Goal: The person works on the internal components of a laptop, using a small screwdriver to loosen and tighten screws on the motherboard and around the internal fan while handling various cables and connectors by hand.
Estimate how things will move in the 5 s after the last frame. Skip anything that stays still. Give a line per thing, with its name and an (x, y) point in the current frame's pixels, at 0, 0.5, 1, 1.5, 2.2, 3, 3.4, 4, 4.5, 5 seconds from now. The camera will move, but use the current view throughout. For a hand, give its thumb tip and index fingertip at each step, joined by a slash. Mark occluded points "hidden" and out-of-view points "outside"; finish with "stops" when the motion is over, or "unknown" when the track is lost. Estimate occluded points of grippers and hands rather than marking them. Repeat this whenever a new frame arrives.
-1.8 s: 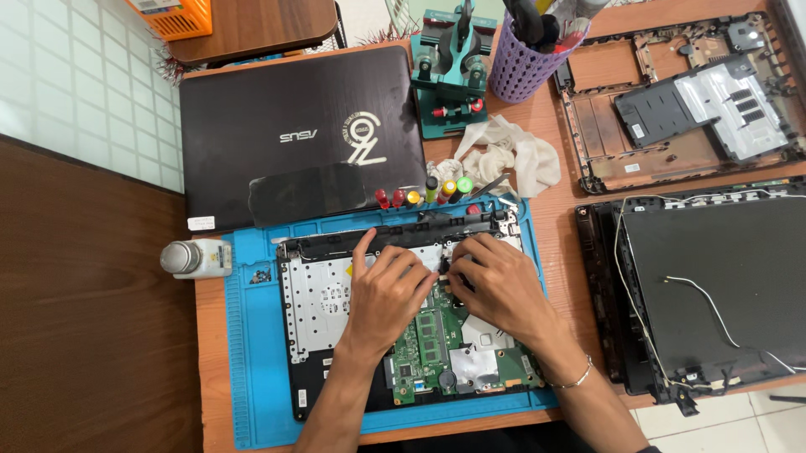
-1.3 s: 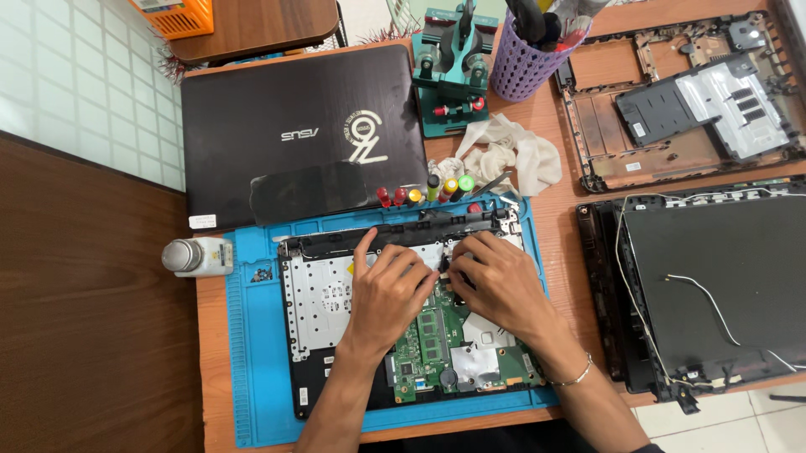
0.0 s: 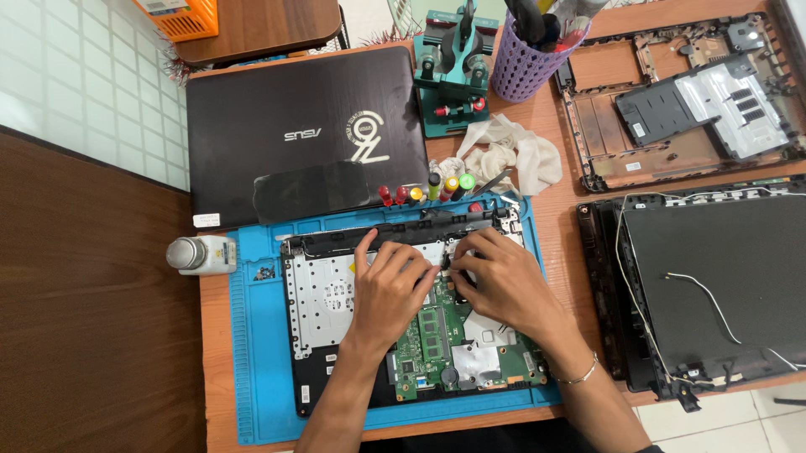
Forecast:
left hand: (435, 270)/(427, 269) (430, 273)/(439, 261) (424, 272)/(437, 257) (418, 271)/(431, 261) (450, 262)/(439, 259) (441, 247)/(436, 245) (440, 239)/(435, 236) (441, 243)/(436, 242) (444, 247)/(440, 243) (448, 248)/(444, 247)
right hand: (458, 280)/(458, 273) (459, 279)/(451, 265) (464, 279)/(449, 262) (477, 259)/(471, 253) (507, 238)/(500, 222) (487, 241)/(484, 228) (485, 241)/(482, 227) (486, 243)/(483, 226) (511, 236)/(504, 208) (531, 222)/(516, 210)

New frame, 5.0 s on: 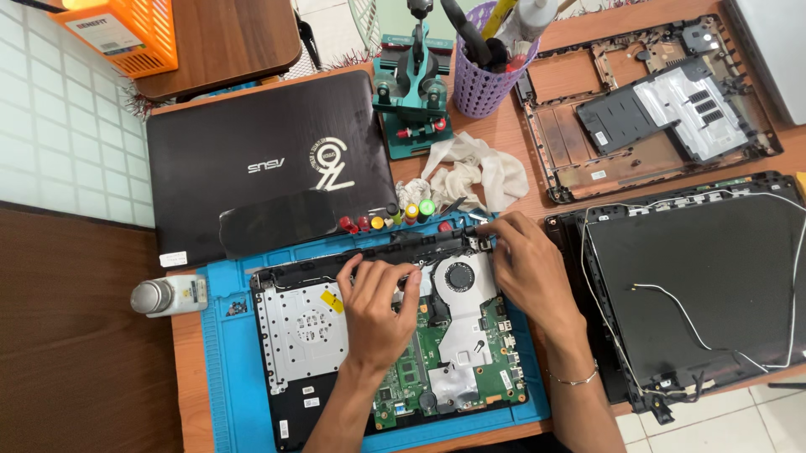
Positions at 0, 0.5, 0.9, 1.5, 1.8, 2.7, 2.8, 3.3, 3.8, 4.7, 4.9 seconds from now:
small screwdriver with black and lime-green handle: (394, 213) (394, 213) (394, 213) (394, 213) (394, 213) (392, 216) (392, 216) (394, 216) (456, 239) (501, 242) hidden
left hand: (417, 274)/(413, 273) (412, 274)/(406, 271) (413, 276)/(409, 272) (410, 273)/(406, 273) (408, 274)/(405, 272) (404, 224)/(392, 211) (406, 222)/(392, 212) (394, 213)/(395, 205) (467, 244)/(460, 230) (515, 251)/(509, 233) (526, 255)/(512, 237)

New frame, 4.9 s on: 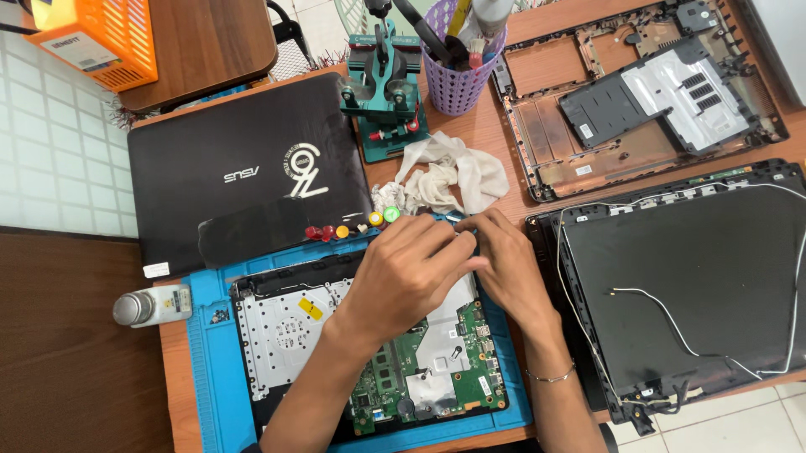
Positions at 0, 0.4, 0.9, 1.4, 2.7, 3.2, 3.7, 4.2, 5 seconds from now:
left hand: (481, 264)/(465, 247) (473, 246)/(447, 239) (475, 261)/(453, 247) (465, 250)/(458, 239) (456, 253)/(443, 250) (449, 258)/(448, 242) (446, 256)/(443, 242) (440, 271)/(450, 250) (447, 252)/(451, 241)
right hand: (475, 247)/(462, 226) (485, 242)/(463, 226) (479, 234)/(463, 224) (478, 235)/(465, 223) (470, 233)/(462, 225) (461, 241)/(461, 227) stops

